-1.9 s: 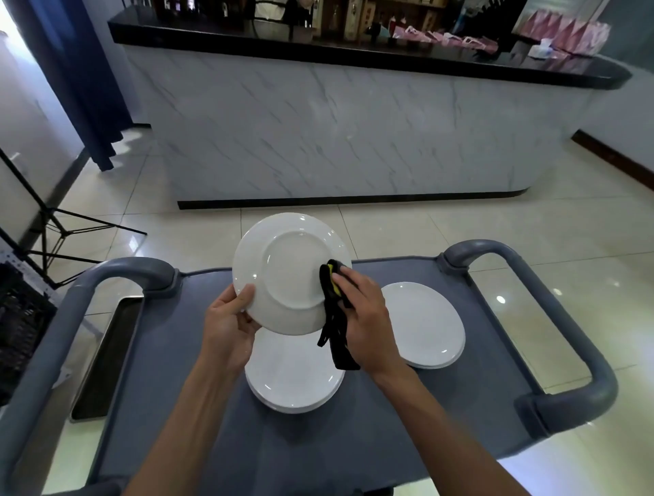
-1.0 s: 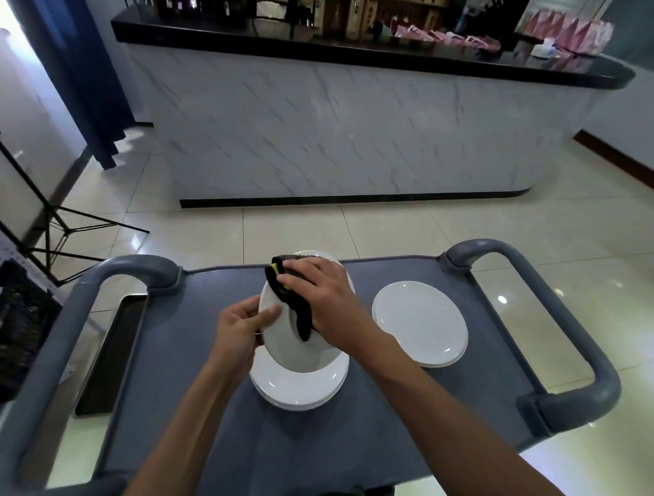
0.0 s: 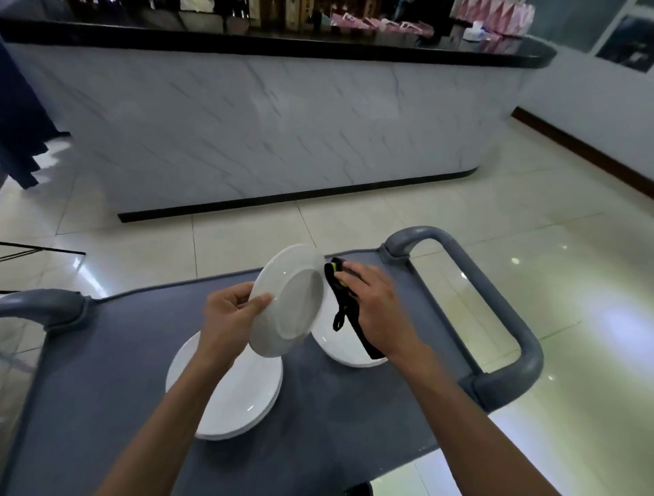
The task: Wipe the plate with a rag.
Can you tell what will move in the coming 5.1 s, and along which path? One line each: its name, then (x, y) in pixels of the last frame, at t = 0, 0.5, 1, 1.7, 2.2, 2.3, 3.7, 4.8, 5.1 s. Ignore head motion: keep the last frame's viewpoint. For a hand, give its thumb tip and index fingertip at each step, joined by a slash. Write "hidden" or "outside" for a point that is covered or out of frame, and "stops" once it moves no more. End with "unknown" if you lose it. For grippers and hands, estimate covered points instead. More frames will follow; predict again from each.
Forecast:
black and yellow rag: (346, 303) (420, 295) (432, 308) (421, 336) (386, 335) (369, 337) (210, 377) (204, 395) (194, 394)
white plate: (288, 300) (362, 275) (367, 308) (357, 321) stops
left hand: (270, 294)/(276, 293) (350, 285)/(357, 282) (376, 340)/(385, 333) (370, 368)/(373, 352) (342, 367)/(340, 355) (320, 367)/(320, 357) (178, 395)/(170, 393) (178, 420)/(191, 382) (175, 421)/(192, 381)
right hand: (356, 297)/(342, 275) (430, 286)/(419, 264) (441, 298)/(430, 277) (428, 325)/(414, 308) (394, 323)/(378, 307) (377, 324)/(360, 307) (216, 387)/(201, 353) (229, 415)/(202, 387) (225, 411)/(193, 386)

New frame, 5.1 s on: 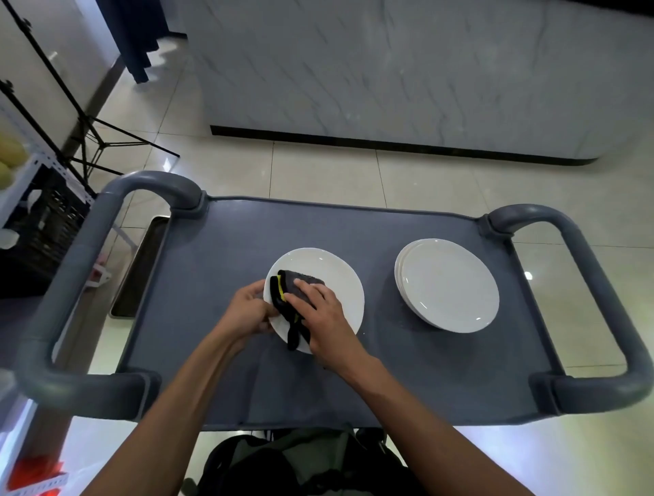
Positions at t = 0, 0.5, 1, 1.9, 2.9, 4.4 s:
black and yellow rag: (291, 301) (311, 243) (352, 238) (343, 257) (315, 246) (393, 238)
white plate: (315, 300) (326, 282) (320, 255) (326, 238) (341, 264) (338, 246)
left hand: (272, 318)/(292, 290) (287, 300)/(297, 270) (290, 281)/(294, 249) (291, 263)/(295, 229) (297, 282)/(313, 251) (296, 268)/(306, 237)
right hand: (315, 324)/(292, 294) (333, 267)/(310, 236) (369, 262)/(350, 226) (359, 282)/(345, 245) (337, 274)/(312, 246) (385, 236)/(408, 191)

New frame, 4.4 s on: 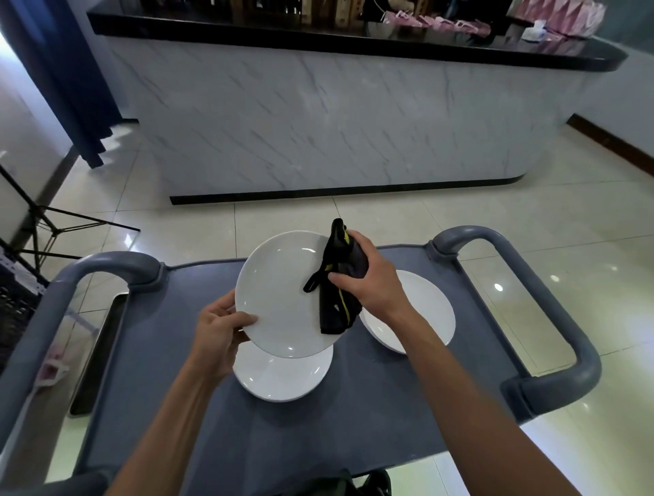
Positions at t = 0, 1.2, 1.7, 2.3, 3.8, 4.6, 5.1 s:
black and yellow rag: (339, 278) (337, 283) (317, 314) (331, 321) (315, 274) (333, 275) (294, 287)
white plate: (293, 294) (302, 299) (289, 310) (296, 293) (297, 297) (281, 267) (269, 253)
left hand: (255, 323)/(262, 291) (255, 315)/(268, 321) (277, 303)/(286, 312) (277, 309)/(278, 295) (272, 298)/(276, 285) (245, 277)/(249, 266) (239, 267)/(241, 255)
right hand: (332, 277)/(345, 234) (343, 284)/(341, 256) (328, 314)/(320, 296) (334, 326)/(333, 289) (326, 261)/(312, 237) (343, 256)/(333, 234) (307, 286)/(291, 258)

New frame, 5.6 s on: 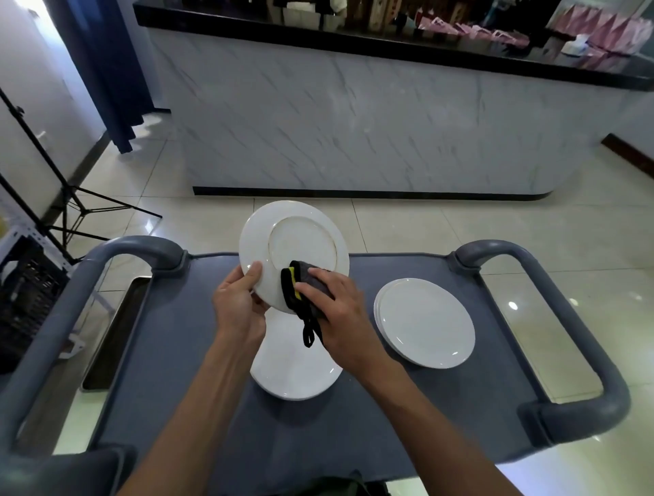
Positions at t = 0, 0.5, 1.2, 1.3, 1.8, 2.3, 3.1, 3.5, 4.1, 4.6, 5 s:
black and yellow rag: (302, 294) (360, 280) (293, 259) (283, 262) (326, 259) (332, 283) (449, 289) (500, 303) (521, 319) (509, 328) (500, 330)
white plate: (294, 256) (300, 268) (309, 295) (310, 294) (300, 281) (301, 255) (396, 253) (447, 273) (430, 308) (426, 320) (428, 321)
left hand: (260, 266)/(266, 257) (260, 270)/(269, 263) (282, 285)/(289, 271) (280, 286)/(287, 272) (268, 283)/(274, 269) (271, 264)/(273, 250) (393, 253)/(397, 254) (441, 291)/(450, 284) (430, 344)/(451, 334) (436, 364)/(444, 353) (445, 364)/(447, 361)
right hand: (317, 311)/(302, 283) (373, 268)/(362, 241) (311, 272)/(288, 246) (302, 279)/(278, 253) (343, 254)/(321, 225) (349, 283)/(332, 255) (462, 286)/(451, 260) (511, 296)/(505, 273) (534, 315)/(525, 290) (522, 323)/(512, 299) (512, 327)/(500, 303)

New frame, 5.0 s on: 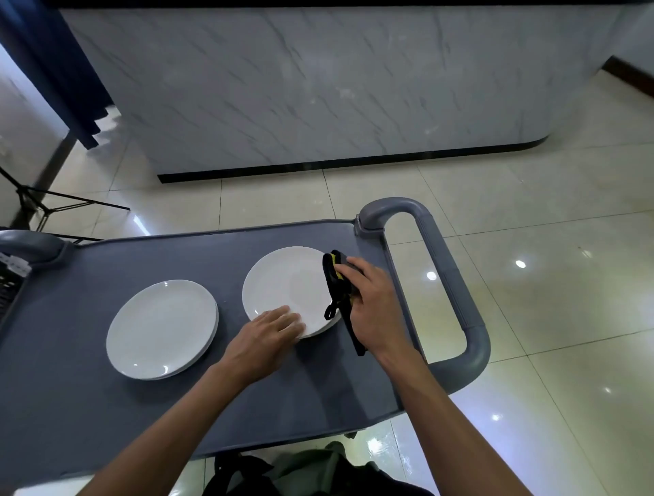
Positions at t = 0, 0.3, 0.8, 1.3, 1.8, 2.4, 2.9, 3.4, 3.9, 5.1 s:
black and yellow rag: (340, 295) (320, 294) (227, 304) (132, 319) (133, 324) (136, 318) (143, 322) (125, 333) (112, 287) (111, 298)
white plate: (161, 328) (161, 328) (161, 328) (161, 328) (161, 328) (161, 328) (162, 329) (154, 330) (144, 313) (120, 269)
left hand: (295, 334)/(300, 330) (284, 329)/(284, 329) (178, 338)/(186, 329) (104, 345)/(107, 334) (116, 341)/(107, 341) (118, 337)/(110, 336) (118, 342)/(122, 333) (114, 350)/(124, 328) (99, 337)/(111, 313) (86, 303)/(89, 275)
right hand: (355, 291)/(342, 266) (336, 290)/(319, 265) (240, 296)/(218, 271) (147, 312)/(120, 294) (147, 317)/(124, 302) (148, 334)/(136, 308) (155, 333)/(149, 303) (150, 347)/(126, 324) (134, 301)/(108, 278) (134, 312)/(108, 282)

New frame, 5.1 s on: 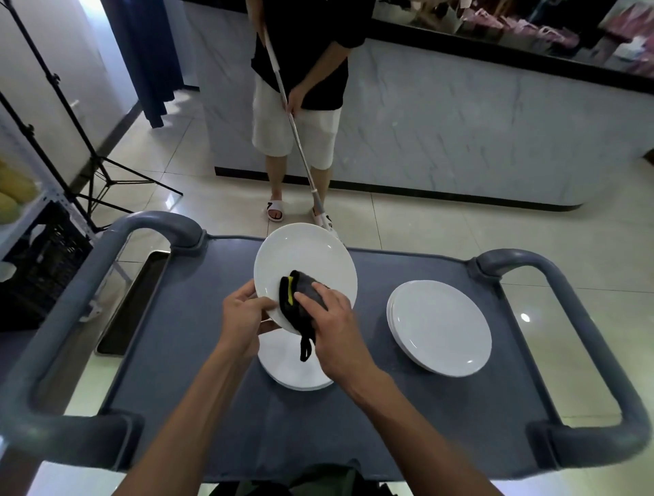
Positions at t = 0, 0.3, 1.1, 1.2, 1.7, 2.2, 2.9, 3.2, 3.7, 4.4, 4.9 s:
black and yellow rag: (299, 306) (308, 313) (344, 252) (335, 249) (298, 273) (302, 254) (350, 251) (352, 258) (350, 267) (356, 274) (337, 308)
white plate: (305, 277) (302, 273) (322, 284) (323, 285) (319, 284) (324, 288) (311, 276) (309, 278) (302, 275) (317, 276) (305, 293)
left hand: (275, 306)/(280, 278) (273, 302)/(276, 277) (287, 306)/(294, 279) (287, 308)/(297, 280) (284, 305)/(295, 277) (284, 308)/(299, 282) (274, 296)/(282, 270) (275, 295)/(282, 269) (271, 283)/(275, 269) (275, 273)/(288, 289) (291, 289)/(299, 293)
right hand: (319, 324)/(300, 289) (332, 330)/(308, 299) (364, 261)/(346, 236) (356, 260)/(337, 234) (315, 291)/(297, 262) (315, 271)/(301, 243) (352, 243)/(354, 209) (351, 253)/(351, 213) (345, 259)/(351, 227) (362, 271)/(362, 248) (348, 307)/(339, 290)

